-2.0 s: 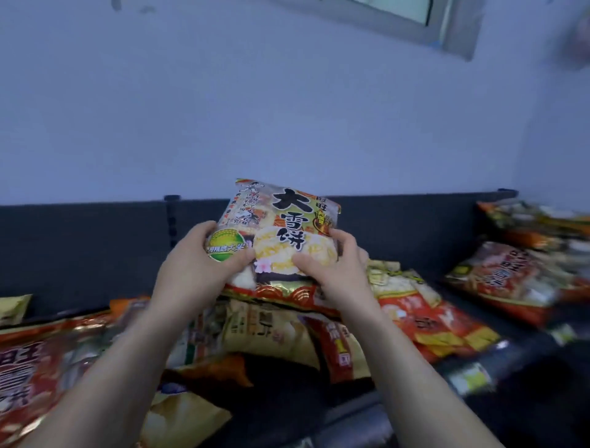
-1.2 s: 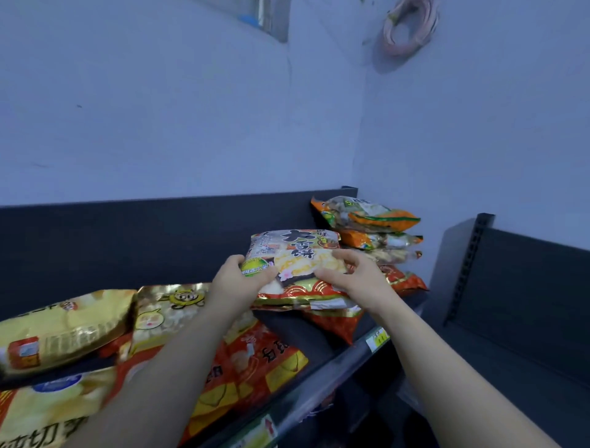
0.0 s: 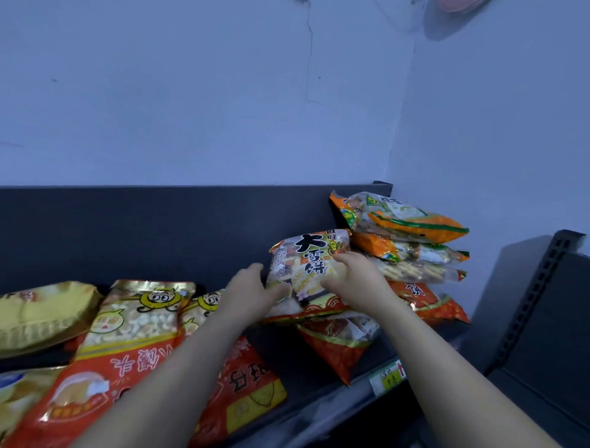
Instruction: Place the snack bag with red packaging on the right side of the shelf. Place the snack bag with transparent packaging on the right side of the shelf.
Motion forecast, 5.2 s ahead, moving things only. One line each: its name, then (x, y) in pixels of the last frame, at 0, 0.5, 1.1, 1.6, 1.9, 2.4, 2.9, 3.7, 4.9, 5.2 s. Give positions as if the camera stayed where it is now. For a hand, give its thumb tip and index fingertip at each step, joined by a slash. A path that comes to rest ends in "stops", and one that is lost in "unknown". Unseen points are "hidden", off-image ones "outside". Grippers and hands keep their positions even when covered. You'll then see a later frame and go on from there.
clear snow rice cracker bag with red trim: (307, 272) (303, 307) stops
clear snow rice cracker bag with red trim: hidden hidden hidden hidden hidden hidden hidden outside (282, 257) (306, 249)
left hand: (287, 282)/(263, 273) (88, 341)/(51, 306) unknown
right hand: (320, 279)/(332, 253) (124, 309)/(146, 260) unknown

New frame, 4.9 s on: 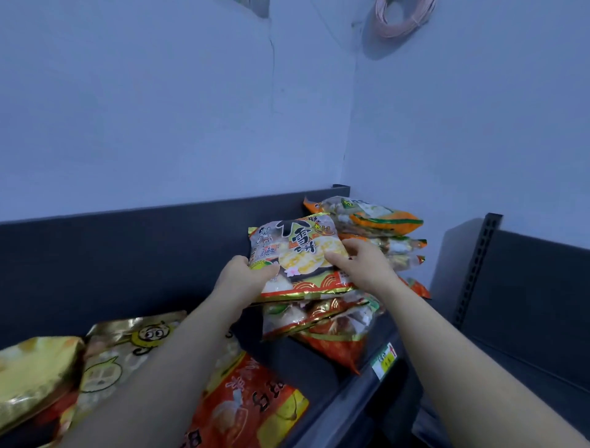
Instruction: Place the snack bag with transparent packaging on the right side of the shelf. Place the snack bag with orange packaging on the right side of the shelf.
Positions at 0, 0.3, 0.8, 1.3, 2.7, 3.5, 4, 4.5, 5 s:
clear snow rice cracker bag with red trim: (297, 257) (301, 251) (301, 250) (311, 249) stops
left hand: (277, 262)/(258, 268) (300, 260)/(283, 266) (306, 254)/(282, 260) (325, 264)/(318, 270) (97, 351)/(36, 346) unknown
right hand: (325, 250)/(336, 243) (337, 243)/(340, 236) (344, 243)/(346, 233) (358, 244)/(360, 236) (147, 298)/(146, 263) unknown

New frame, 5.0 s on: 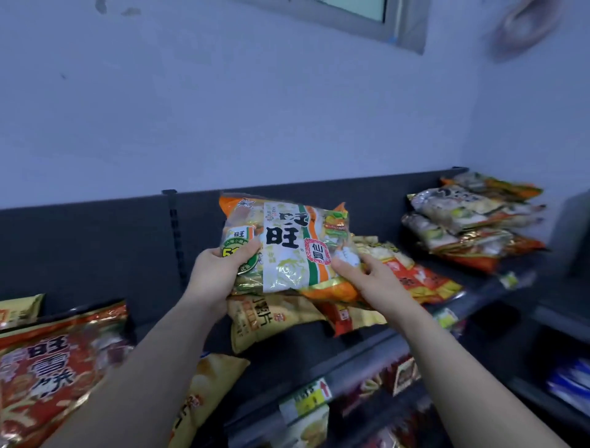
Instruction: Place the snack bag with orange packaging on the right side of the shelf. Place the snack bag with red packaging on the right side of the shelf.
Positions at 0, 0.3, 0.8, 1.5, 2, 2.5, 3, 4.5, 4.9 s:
orange-edged rice cracker bag: (286, 248) (392, 243) (517, 193) (503, 158) (486, 183) (499, 177) (480, 183) stops
red rice cracker bag: (55, 369) (55, 369) (55, 369) (55, 369) (55, 369) (55, 369) (55, 369) (86, 364) (85, 335)
left hand: (263, 244)/(258, 255) (376, 234)/(368, 247) (507, 186)/(494, 199) (508, 151)/(480, 155) (495, 167)/(458, 176) (513, 164)/(478, 154) (436, 196)/(401, 185) (60, 367)/outside (41, 344)/outside
right hand: (330, 259)/(333, 255) (447, 254)/(451, 243) (580, 198)/(585, 186) (548, 148)/(559, 144) (527, 168)/(529, 171) (518, 160)/(516, 151) (441, 181)/(427, 168) (122, 345)/(130, 331) (103, 319)/(122, 299)

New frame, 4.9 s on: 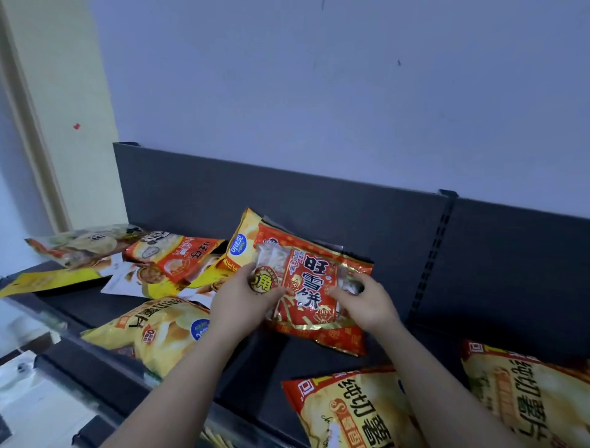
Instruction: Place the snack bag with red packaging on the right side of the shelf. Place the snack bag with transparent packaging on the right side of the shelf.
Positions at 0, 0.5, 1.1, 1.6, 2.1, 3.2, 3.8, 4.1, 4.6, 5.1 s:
red rice cracker bag: (309, 286) (344, 242) outside hidden hidden hidden hidden hidden hidden hidden
left hand: (287, 284)/(253, 257) (314, 255)/(287, 218) outside unknown
right hand: (326, 287)/(344, 276) (380, 250)/(415, 227) outside unknown

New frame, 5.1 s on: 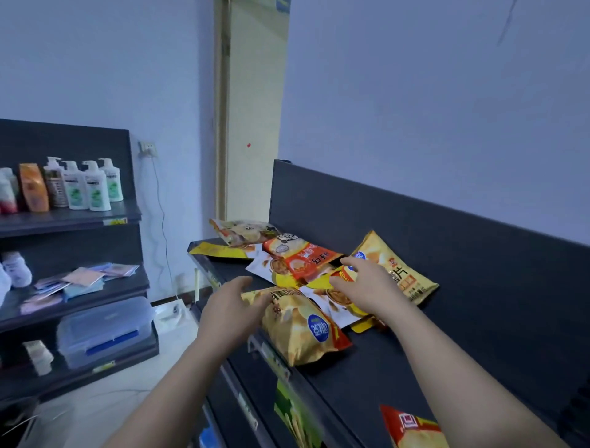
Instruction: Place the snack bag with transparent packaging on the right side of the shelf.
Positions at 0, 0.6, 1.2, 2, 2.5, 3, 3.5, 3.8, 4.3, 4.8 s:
clear snow rice cracker bag with red trim: (242, 231) (232, 225) (239, 230) (243, 224) (230, 215) (252, 209) (323, 264) outside hidden hidden
left hand: (271, 290)/(252, 273) (219, 226)/(212, 225) (219, 216)/(208, 206) (225, 211)/(226, 202) (211, 202)/(212, 194) (225, 202)/(231, 193) (292, 251)/(301, 232) (402, 409)/(412, 363) unknown
right hand: (330, 274)/(339, 255) (257, 228)/(267, 222) (235, 228)/(243, 232) (230, 223)/(247, 222) (225, 220)/(234, 214) (236, 211)/(259, 199) (292, 279)/(338, 262) unknown

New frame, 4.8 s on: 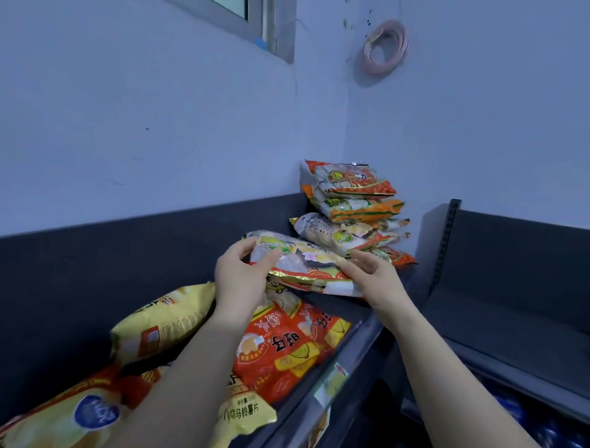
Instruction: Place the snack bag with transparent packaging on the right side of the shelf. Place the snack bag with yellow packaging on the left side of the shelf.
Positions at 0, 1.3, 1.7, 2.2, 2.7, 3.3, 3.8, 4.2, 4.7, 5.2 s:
clear snow rice cracker bag with red trim: (304, 264) (345, 270) (340, 269) (341, 272) (328, 278) (341, 278) (336, 285) hidden hidden hidden
left hand: (278, 247)/(262, 234) (336, 258)/(320, 250) (318, 287)/(307, 279) (314, 318)/(294, 301) (292, 338)/(271, 321) (304, 301)/(283, 289) (123, 375)/(77, 371) outside unknown
right hand: (337, 260)/(345, 248) (349, 261)/(343, 255) (353, 260)/(354, 260) (354, 260)/(351, 262) (347, 270)/(345, 271) (337, 264)/(334, 245) (196, 333)/(191, 304) outside outside unknown

